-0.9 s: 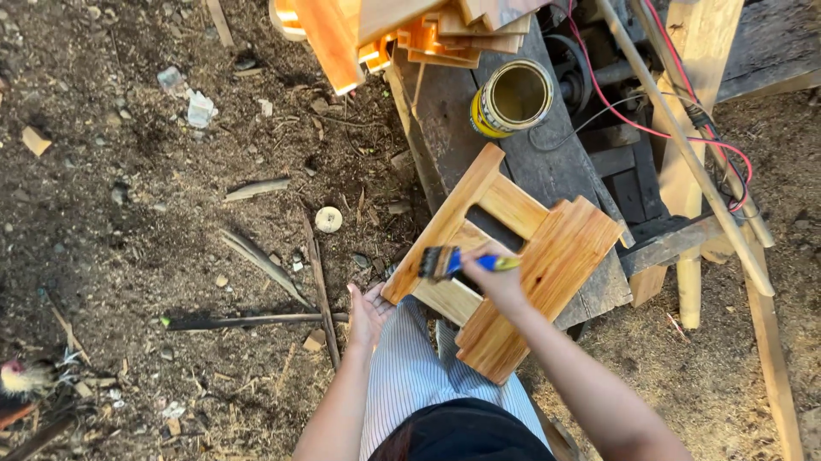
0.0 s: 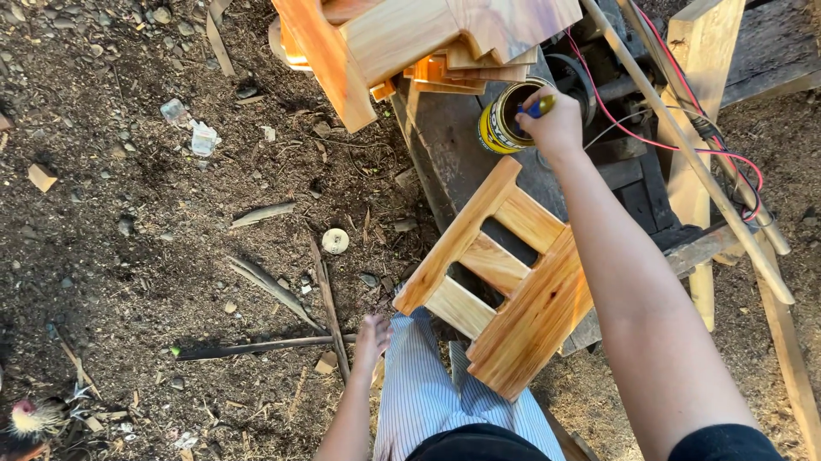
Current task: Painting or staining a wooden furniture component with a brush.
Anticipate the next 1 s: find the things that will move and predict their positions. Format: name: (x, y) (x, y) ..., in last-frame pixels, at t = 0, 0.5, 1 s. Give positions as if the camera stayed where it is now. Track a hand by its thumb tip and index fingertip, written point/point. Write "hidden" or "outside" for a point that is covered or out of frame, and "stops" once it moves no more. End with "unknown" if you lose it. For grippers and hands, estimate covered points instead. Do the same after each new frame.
blue-handled paintbrush: (534, 110) (552, 106) (564, 113)
left hand: (368, 316)/(383, 314) (360, 394)/(360, 406) (372, 388)/(376, 399)
right hand: (518, 115)/(530, 108) (540, 107)/(553, 102) (551, 124)/(560, 110)

